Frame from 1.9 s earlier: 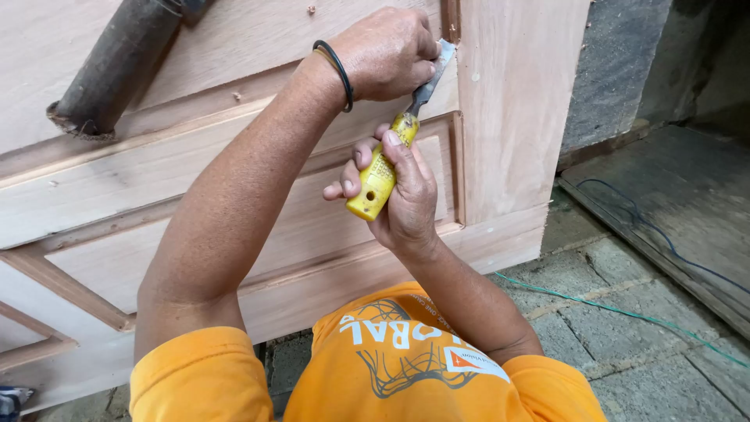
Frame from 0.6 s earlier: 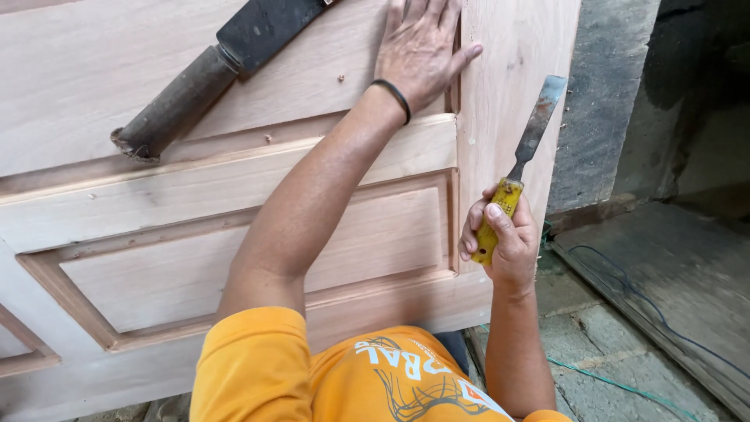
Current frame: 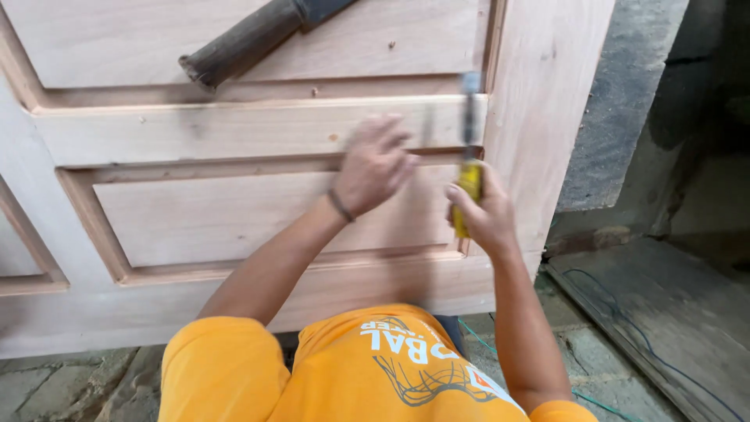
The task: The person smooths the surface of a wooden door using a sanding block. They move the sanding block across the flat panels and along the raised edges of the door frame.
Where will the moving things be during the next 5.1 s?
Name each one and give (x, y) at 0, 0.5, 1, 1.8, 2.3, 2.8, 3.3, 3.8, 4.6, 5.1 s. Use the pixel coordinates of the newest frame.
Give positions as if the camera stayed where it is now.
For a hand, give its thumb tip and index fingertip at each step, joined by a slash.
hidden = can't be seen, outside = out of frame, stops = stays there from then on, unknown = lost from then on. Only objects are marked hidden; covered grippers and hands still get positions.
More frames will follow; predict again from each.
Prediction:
yellow-handled chisel: (469, 162) (309, 155) stops
small folded reddish sandpaper: hidden hidden (455, 49) hidden hidden hidden (505, 85) hidden hidden hidden
left hand: (415, 161)/(406, 159) (199, 149)/(154, 141) (190, 151)/(153, 140) stops
right hand: (449, 191)/(463, 163) (357, 35)/(362, 23) (470, 30)/(474, 35) (482, 87)/(494, 101) (502, 99)/(512, 105) (484, 78)/(495, 89) (492, 73)/(499, 80) (498, 59)/(498, 65) (506, 1)/(501, 15) (494, 15)/(498, 17)

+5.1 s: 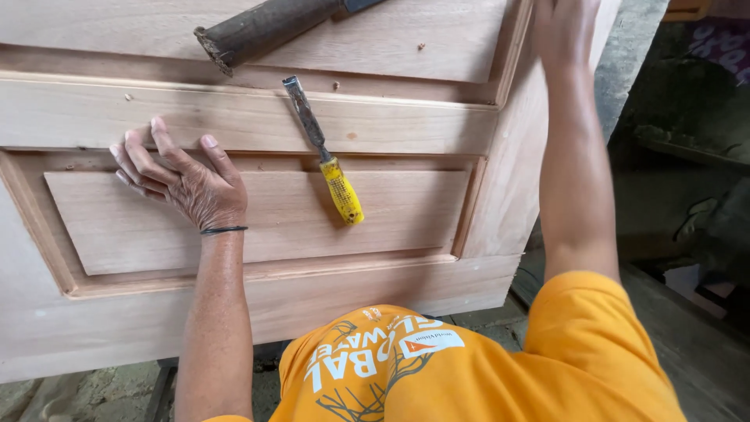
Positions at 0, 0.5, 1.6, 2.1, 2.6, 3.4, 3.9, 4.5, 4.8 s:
small folded reddish sandpaper: hidden (512, 93) hidden hidden hidden hidden hidden (552, 145) (539, 185)
left hand: (200, 138)/(157, 121) (200, 136)/(155, 119) (201, 138)/(157, 119) (200, 141)/(159, 123) (200, 138)/(155, 121) (201, 139)/(158, 121) (205, 140)/(163, 122) (210, 144)/(167, 128) (237, 148)/(167, 133)
right hand: (523, 36)/(526, 39) (498, 92)/(512, 110) (502, 51)/(505, 52) (512, 26)/(504, 21) (504, 30)/(494, 41) (505, 38)/(498, 41) (507, 29)/(497, 37) (552, 122)/(553, 158) (539, 187)/(537, 198)

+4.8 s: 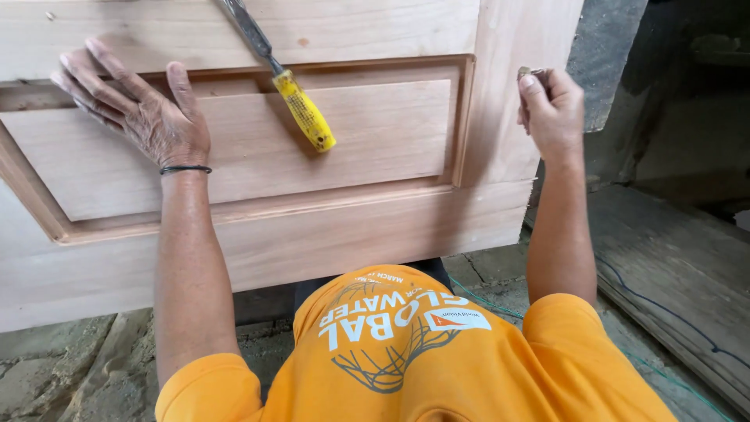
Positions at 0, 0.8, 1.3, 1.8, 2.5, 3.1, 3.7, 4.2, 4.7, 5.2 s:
yellow-handled chisel: (277, 68) (277, 68) (277, 68) (253, 88) outside outside outside outside hidden hidden
small folded reddish sandpaper: (529, 75) (476, 73) (471, 3) (293, 105) (68, 103) outside outside outside stops
black sanding block: hidden hidden hidden hidden hidden outside outside (245, 216) (489, 273) (531, 171)
left hand: (175, 66)/(94, 50) (315, 175)/(311, 186) (156, 199)/(99, 199) (76, 167)/(72, 148) outside outside outside (207, 275)/(147, 213) (482, 250)/(485, 243) (500, 146)/(493, 150)
right hand: (529, 78)/(527, 91) (465, 93)/(460, 93) (436, 34)/(445, 46) (246, 134)/(262, 135) outside outside outside (242, 217)/(254, 168) (498, 271)/(511, 260) (546, 186)/(548, 175)

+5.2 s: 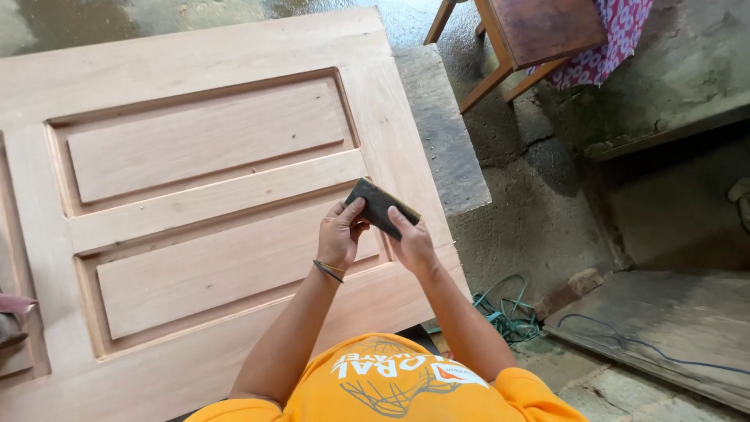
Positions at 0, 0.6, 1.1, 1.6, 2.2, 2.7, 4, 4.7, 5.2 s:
black sanding block: (382, 209) (399, 175) (366, 123) (390, 183) (401, 191) (359, 60) (381, 156) (400, 134) (410, 129)
left hand: (361, 202)/(360, 207) (282, 170)/(270, 170) (255, 164)/(225, 170) (245, 172)/(221, 166) (252, 166)/(231, 159) (254, 171)/(229, 160) stops
right hand: (389, 211)/(386, 205) (409, 186)/(397, 167) (358, 136)/(357, 117) (381, 193)/(379, 174) (405, 205)/(393, 182) (352, 81)/(350, 62) (376, 164)/(370, 146) (394, 144)/(389, 128) (403, 136)/(400, 121)

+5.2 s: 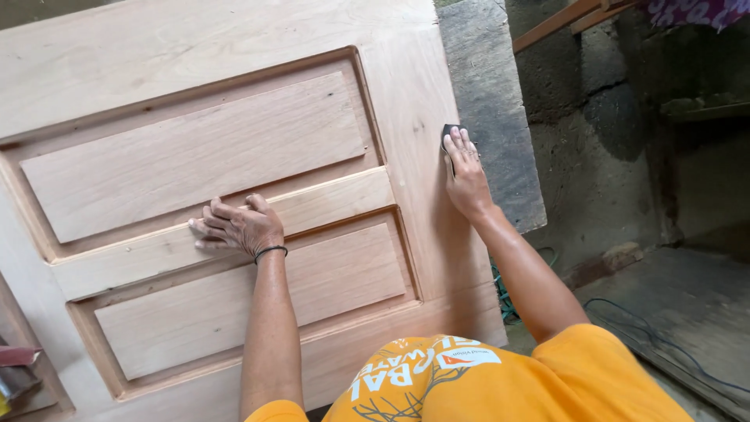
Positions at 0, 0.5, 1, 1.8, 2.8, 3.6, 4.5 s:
black sanding block: (455, 143) (464, 219) (449, 244) (427, 282) (418, 262) (407, 211) (412, 208)
right hand: (444, 153)/(442, 132) (458, 222)/(453, 199) unknown

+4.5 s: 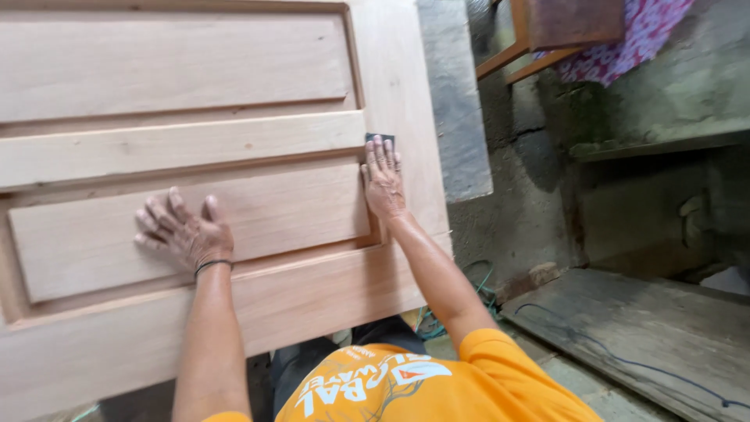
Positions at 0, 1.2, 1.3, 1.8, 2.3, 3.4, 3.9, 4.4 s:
black sanding block: (380, 149) (364, 112) (363, 111) (367, 95) (361, 84) (344, 24) (352, 70) hidden
left hand: (210, 199)/(171, 190) (207, 196)/(170, 190) (208, 196)/(170, 189) (205, 195)/(168, 188) (202, 188)/(165, 182) (195, 185)/(161, 181) stops
right hand: (362, 163)/(368, 140) (367, 126)/(361, 101) (373, 127)/(362, 101) (359, 117)/(359, 95) (353, 99)/(356, 79) (345, 36)/(333, 16) (351, 92)/(343, 76) unknown

